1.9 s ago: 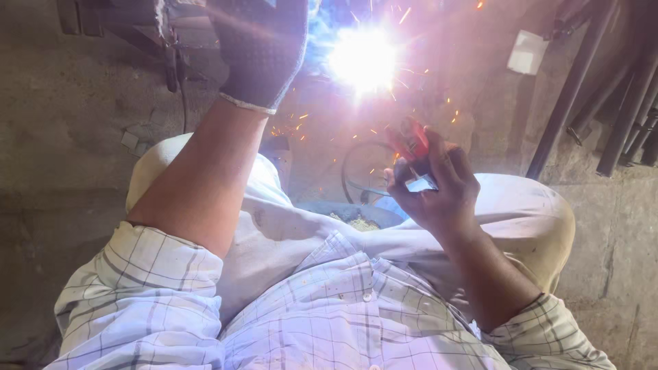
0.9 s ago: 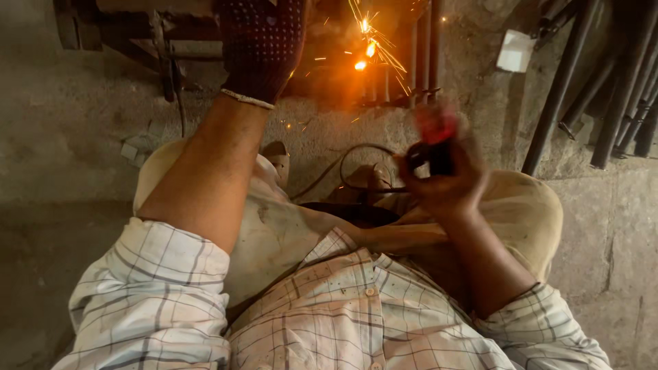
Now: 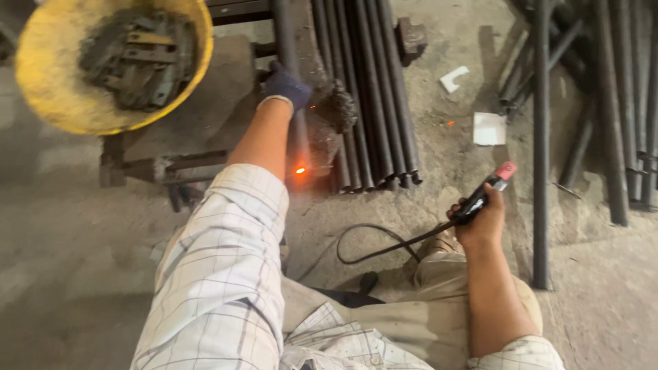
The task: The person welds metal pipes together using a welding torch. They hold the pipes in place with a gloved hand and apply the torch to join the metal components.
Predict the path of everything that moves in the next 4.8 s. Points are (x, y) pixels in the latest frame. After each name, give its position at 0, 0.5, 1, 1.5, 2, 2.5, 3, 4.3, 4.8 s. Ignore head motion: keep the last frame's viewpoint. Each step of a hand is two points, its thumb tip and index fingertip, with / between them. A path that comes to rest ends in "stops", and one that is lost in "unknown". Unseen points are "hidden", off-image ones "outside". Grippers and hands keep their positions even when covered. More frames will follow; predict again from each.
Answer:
dark steel pipe with end plate: (289, 67) (276, 13) (647, 130) stops
dark steel pipe: hidden hidden hidden hidden (331, 135) (343, 134) (357, 82) (292, 43) (286, 47)
left hand: (303, 88)/(269, 61) (305, 34)/(297, 16) outside/(615, 3) (326, 174)/(318, 182) (348, 194)/(336, 196) (358, 184)/(339, 183) (371, 116)/(373, 119) (331, 171)/(306, 140) (316, 150)/(288, 118)
right hand: (490, 186)/(478, 193) (479, 222)/(465, 230) (503, 240)/(489, 246) (490, 250)/(477, 255) (482, 240)/(474, 243) (480, 226)/(473, 229) (461, 224)/(455, 229) (469, 175)/(465, 180) (463, 172)/(458, 174)

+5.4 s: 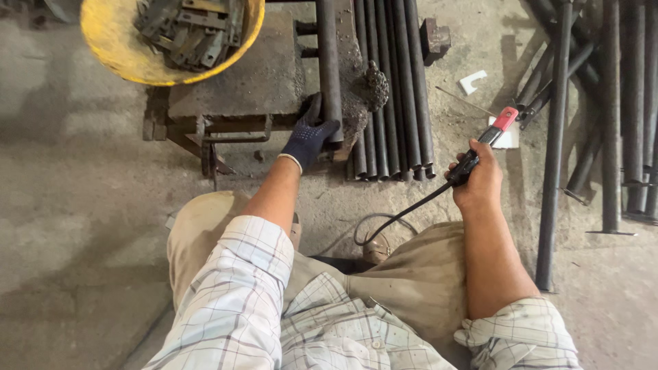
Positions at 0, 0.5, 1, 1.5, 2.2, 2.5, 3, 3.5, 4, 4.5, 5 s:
dark steel pipe: (329, 60) (333, 83) (338, 101) (339, 101) (337, 125) stops
small flat metal plate: hidden hidden hidden hidden hidden hidden hidden (270, 104) (343, 136) stops
left hand: (338, 125)/(322, 92) (342, 118)/(322, 86) (347, 121)/(325, 87) (330, 109)/(318, 92) (212, 74)/(211, 73) (177, 55)/(172, 60) (245, 44)/(238, 39) (271, 102)/(269, 104) (318, 135)/(317, 138) (317, 137)/(317, 138) (319, 136)/(320, 131)
right hand: (475, 142)/(471, 147) (471, 136)/(468, 141) (463, 131)/(462, 135) (469, 129)/(466, 135) (473, 136)/(464, 144) (477, 145)/(470, 152) (476, 141)/(467, 152) (463, 143)/(466, 144) (442, 146)/(455, 147) (381, 181)/(399, 157) (375, 182)/(390, 153)

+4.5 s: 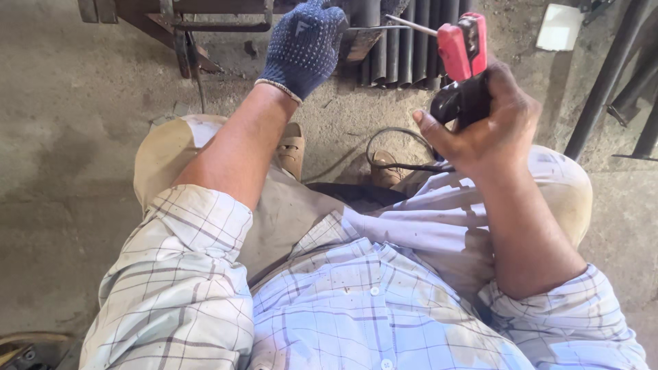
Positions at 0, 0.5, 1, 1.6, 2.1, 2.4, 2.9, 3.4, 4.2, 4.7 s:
small flat metal plate: (372, 28) (375, 26) (378, 24) (379, 25) (380, 24) (389, 23) (384, 22) hidden hidden (369, 29)
left hand: (336, 27)/(335, 28) (338, 24)/(339, 16) (334, 23)/(341, 13) (336, 25)/(341, 15) (337, 23)/(340, 11) (337, 23)/(339, 20) (346, 19)/(345, 14) (349, 19)/(347, 15) (343, 20)/(344, 10) (338, 25)/(337, 22)
right hand: (427, 112)/(462, 79) (417, 112)/(452, 72) (413, 109)/(451, 64) (413, 112)/(452, 66) (413, 112)/(450, 64) (403, 117)/(441, 65) (409, 119)/(443, 79) (403, 111)/(435, 92) (407, 110)/(433, 101) (420, 97)/(460, 51)

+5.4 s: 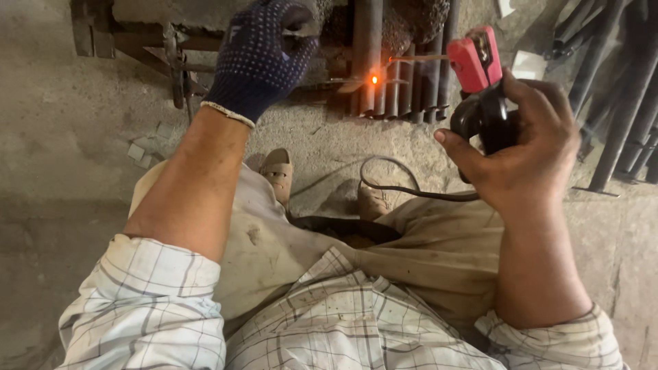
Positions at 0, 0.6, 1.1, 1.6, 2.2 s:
left hand: (316, 39)/(303, 18) outside outside outside unknown
right hand: (443, 127)/(496, 83) (428, 131)/(468, 57) (431, 121)/(450, 93) (437, 109)/(449, 80) (431, 118)/(444, 90)

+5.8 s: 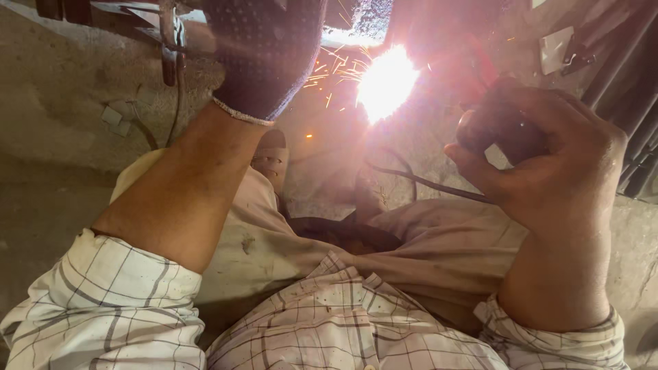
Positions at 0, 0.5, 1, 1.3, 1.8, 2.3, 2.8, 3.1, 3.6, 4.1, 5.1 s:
right hand: (456, 145)/(490, 92) (469, 133)/(508, 80) (486, 133)/(544, 76) (485, 131)/(543, 73) (497, 131)/(515, 109) (491, 126)/(515, 105) (490, 125)/(538, 83) (483, 130)/(534, 86) (478, 129)/(511, 98) (489, 130)/(521, 97) (480, 124)/(516, 110)

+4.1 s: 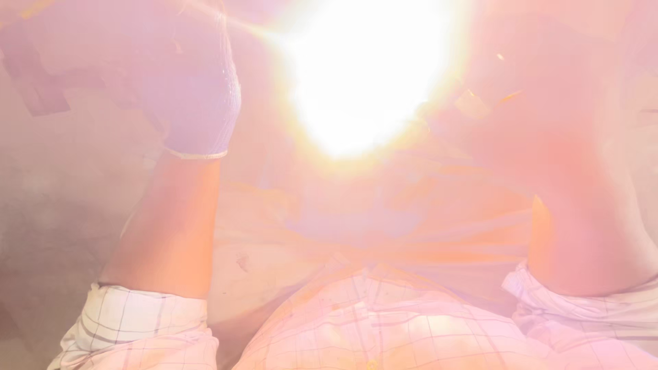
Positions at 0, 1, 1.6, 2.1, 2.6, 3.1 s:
left hand: (204, 6)/outside (208, 9)/outside (207, 12)/outside (206, 7)/outside (205, 8)/outside (208, 10)/(206, 6)
right hand: (434, 100)/(453, 55) (425, 97)/(453, 71) (430, 111)/(468, 45) (424, 102)/(448, 83) (431, 91)/(456, 66) (417, 106)/(457, 44)

